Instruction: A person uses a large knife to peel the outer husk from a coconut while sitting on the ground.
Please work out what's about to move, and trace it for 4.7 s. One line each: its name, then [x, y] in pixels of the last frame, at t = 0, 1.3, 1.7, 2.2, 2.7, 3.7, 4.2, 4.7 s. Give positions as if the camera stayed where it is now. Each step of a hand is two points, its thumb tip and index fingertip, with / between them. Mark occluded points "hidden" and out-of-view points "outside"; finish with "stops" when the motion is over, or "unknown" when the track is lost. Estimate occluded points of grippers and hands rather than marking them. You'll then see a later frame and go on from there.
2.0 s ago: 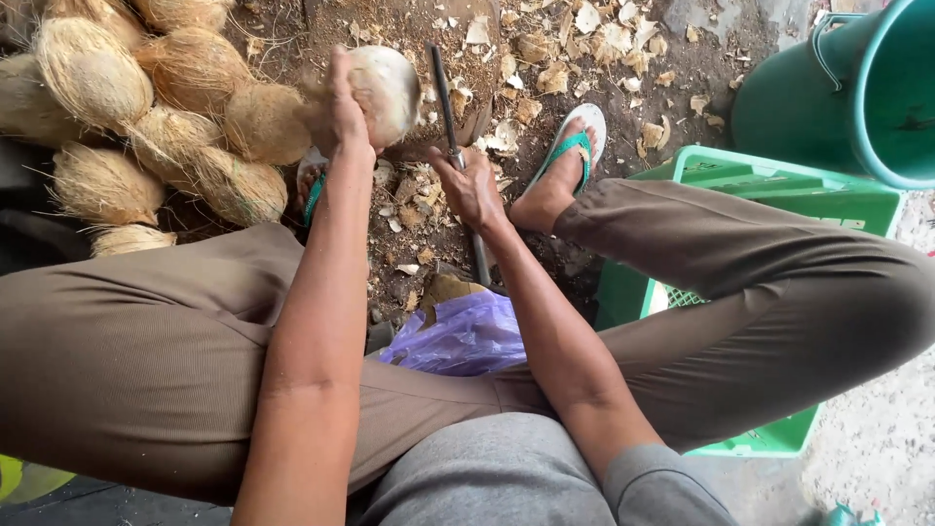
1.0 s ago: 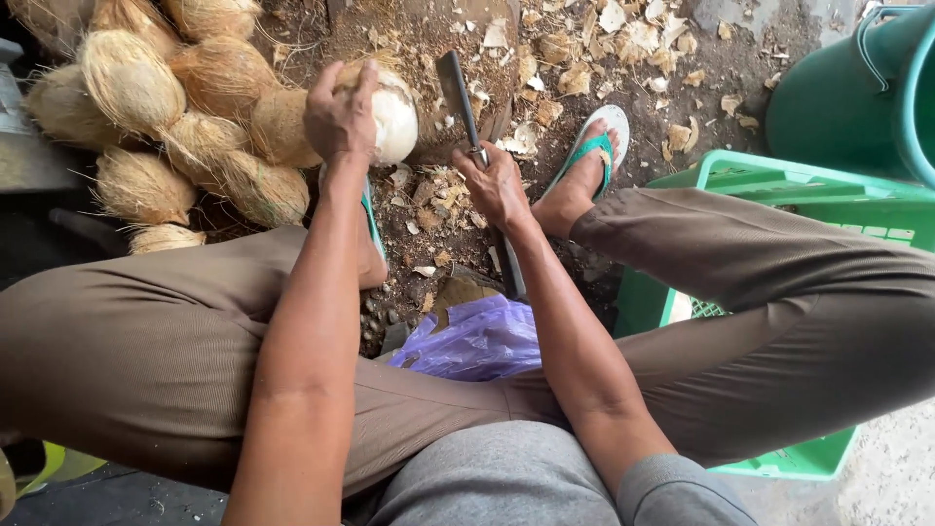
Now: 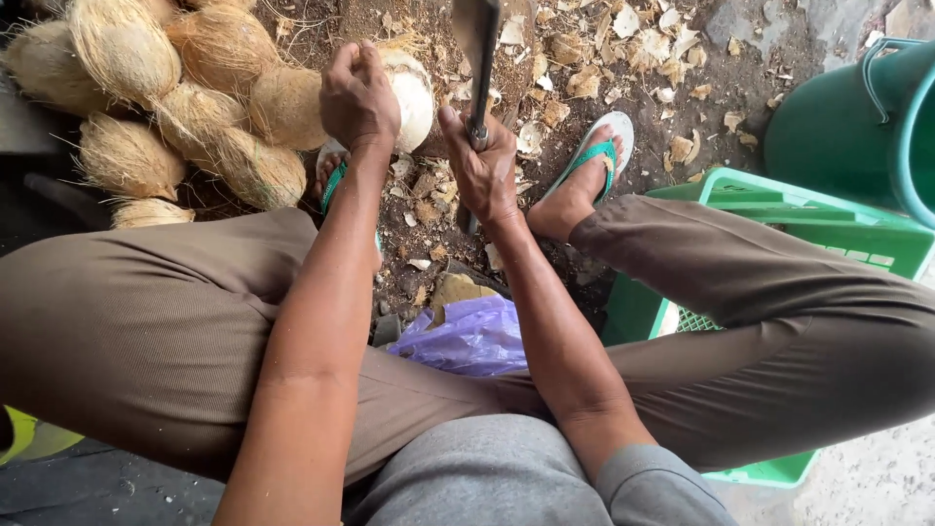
partly peeled white coconut: [390, 99] [397, 106] [393, 107] [400, 108] [396, 99] [402, 109] [396, 130] [405, 109]
large dark knife: [476, 124] [489, 137] [472, 150] [470, 140] [451, 142] [483, 122] [488, 167] [469, 157]
left hand: [360, 47]/[374, 75] [423, 53]/[364, 62] [399, 58]/[370, 73] [367, 55]/[383, 82] [366, 56]/[383, 85] [371, 66]/[389, 87] [413, 74]/[383, 92] [407, 71]/[378, 67]
right hand: [444, 124]/[452, 151] [464, 131]/[469, 159] [447, 143]/[444, 164] [446, 141]/[458, 169] [438, 136]/[447, 166] [453, 128]/[470, 154] [461, 160]/[458, 178] [447, 158]/[462, 180]

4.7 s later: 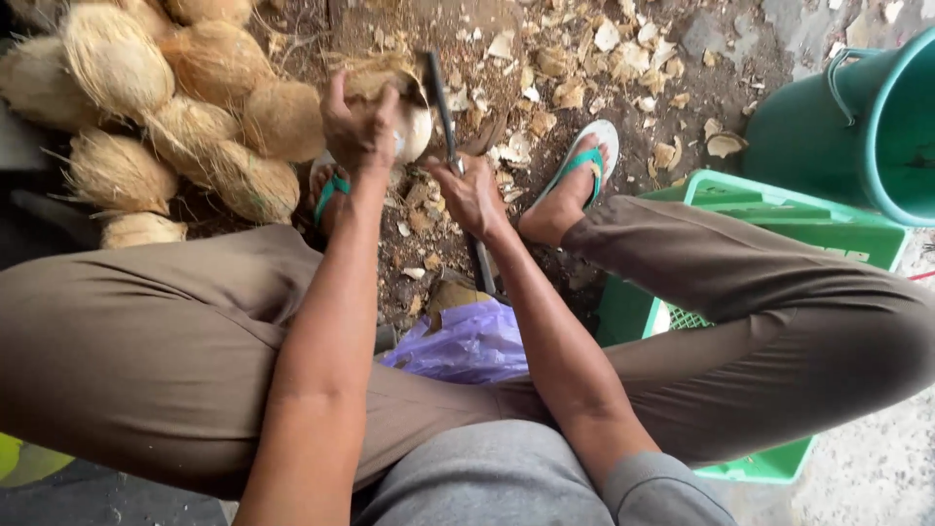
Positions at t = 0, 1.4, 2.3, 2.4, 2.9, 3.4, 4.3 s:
partly peeled white coconut: [387, 111] [372, 108] [362, 113] [365, 117] [370, 117] [373, 111] [376, 105]
large dark knife: [453, 158] [470, 124] [436, 161] [440, 153] [444, 140] [449, 125] [430, 158]
left hand: [388, 73]/[360, 70] [368, 74]/[336, 66] [352, 68]/[330, 74] [355, 73]/[328, 71] [358, 80]/[328, 72] [364, 81]/[353, 84] [321, 66]/[351, 83]
right hand: [431, 160]/[446, 181] [436, 129]/[442, 154] [416, 167]/[428, 185] [417, 156]/[428, 175] [419, 141]/[434, 165] [424, 137]/[433, 163] [421, 160]/[434, 188]

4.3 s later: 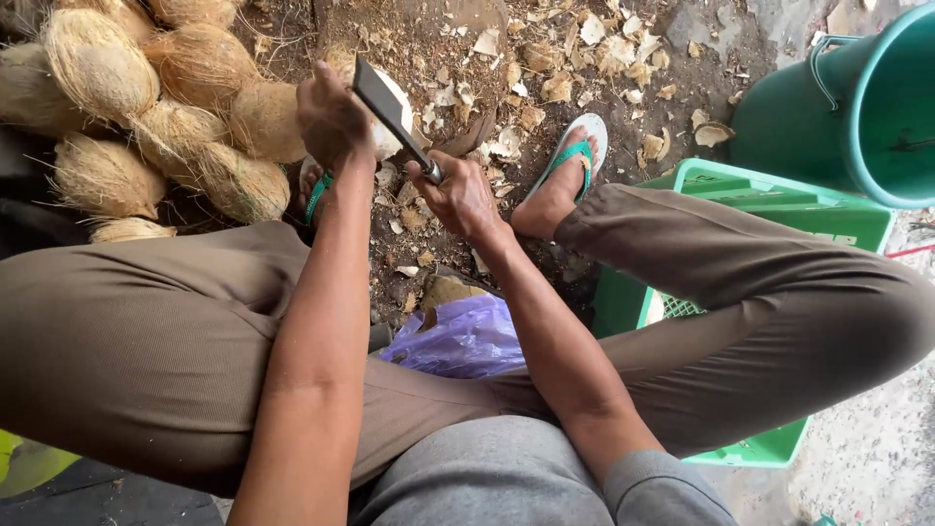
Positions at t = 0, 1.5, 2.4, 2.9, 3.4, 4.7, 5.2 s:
partly peeled white coconut: [368, 108] [373, 118] [363, 112] [361, 107] [353, 104] [390, 112] [391, 114]
large dark knife: [424, 161] [441, 168] [438, 168] [445, 159] [570, 101] [458, 137] [452, 131]
left hand: [311, 70]/[342, 87] [323, 62]/[338, 85] [330, 65]/[327, 92] [381, 82]/[306, 85] [349, 74]/[324, 89] [374, 58]/[378, 78] [368, 66]/[378, 90]
right hand: [415, 163]/[429, 191] [425, 154]/[435, 173] [418, 173]/[433, 189] [427, 165]/[440, 179] [544, 93]/[544, 115] [435, 138]/[449, 163] [432, 133]/[444, 161]

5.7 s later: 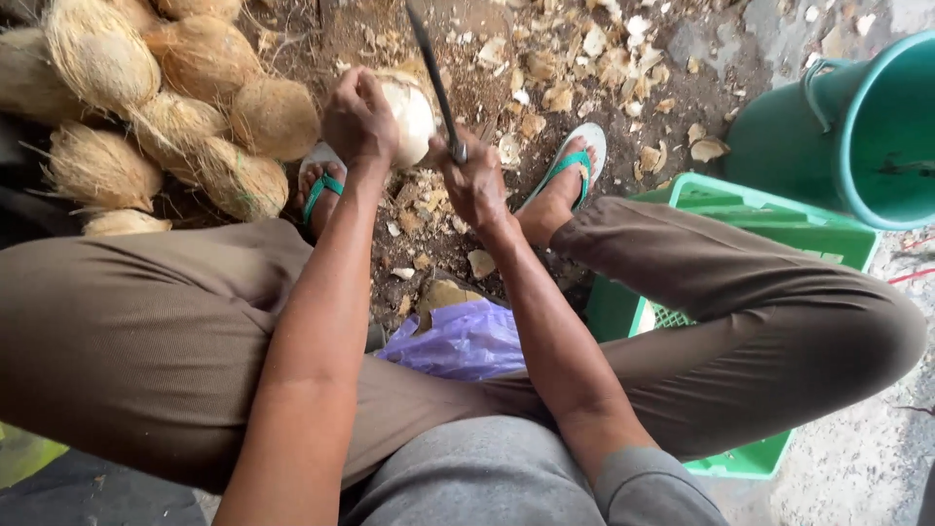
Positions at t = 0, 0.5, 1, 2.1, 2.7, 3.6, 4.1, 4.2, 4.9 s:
partly peeled white coconut: [390, 118] [390, 119] [392, 123] [392, 108] [397, 116] [388, 122] [377, 117] [380, 127] [376, 133]
large dark knife: [454, 140] [446, 155] [463, 150] [472, 156] [467, 136] [461, 166] [458, 157] [456, 172] [485, 156]
left hand: [365, 70]/[376, 97] [365, 72]/[376, 98] [372, 64]/[378, 103] [376, 72]/[383, 90] [381, 66]/[387, 93] [375, 81]/[381, 94] [362, 83]/[323, 71] [386, 93]/[352, 74] [362, 81]/[360, 93]
right hand: [433, 143]/[439, 165] [432, 153]/[443, 180] [448, 149]/[455, 156] [452, 157]/[447, 172] [440, 139]/[445, 163] [441, 169]/[443, 188] [437, 166]/[448, 182] [440, 177]/[456, 191] [462, 148]/[463, 168]

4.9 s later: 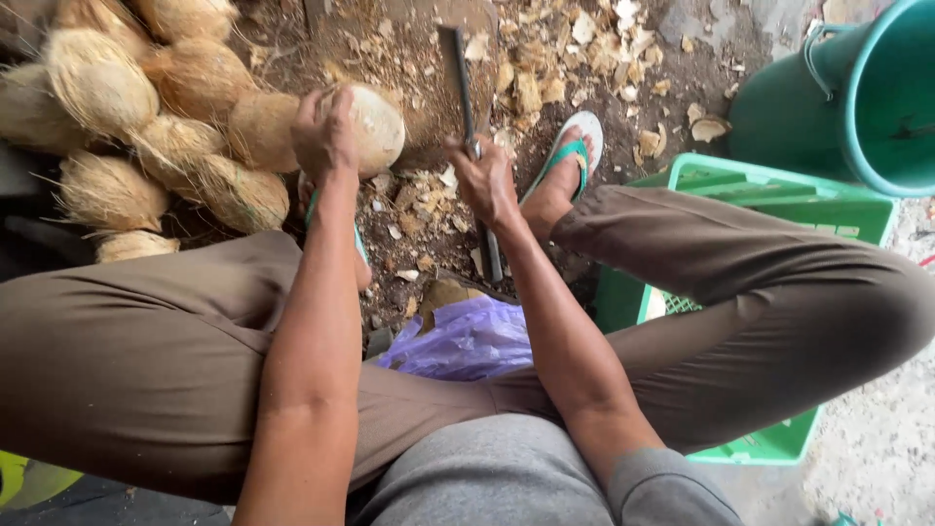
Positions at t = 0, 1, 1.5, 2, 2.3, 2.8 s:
partly peeled white coconut: [359, 130] [369, 113] [374, 119] [366, 123] [346, 122] [352, 119]
large dark knife: [472, 145] [433, 152] [437, 161] [441, 163] [459, 150] [420, 162]
left hand: [340, 78]/[339, 90] [348, 65]/[344, 79] [354, 71]/[349, 83] [346, 73]/[347, 80] [317, 64]/[328, 89] [309, 68]/[327, 87]
right hand: [447, 139]/[451, 159] [413, 155]/[431, 179] [417, 160]/[434, 182] [423, 163]/[437, 182] [435, 149]/[437, 169] [406, 155]/[421, 180]

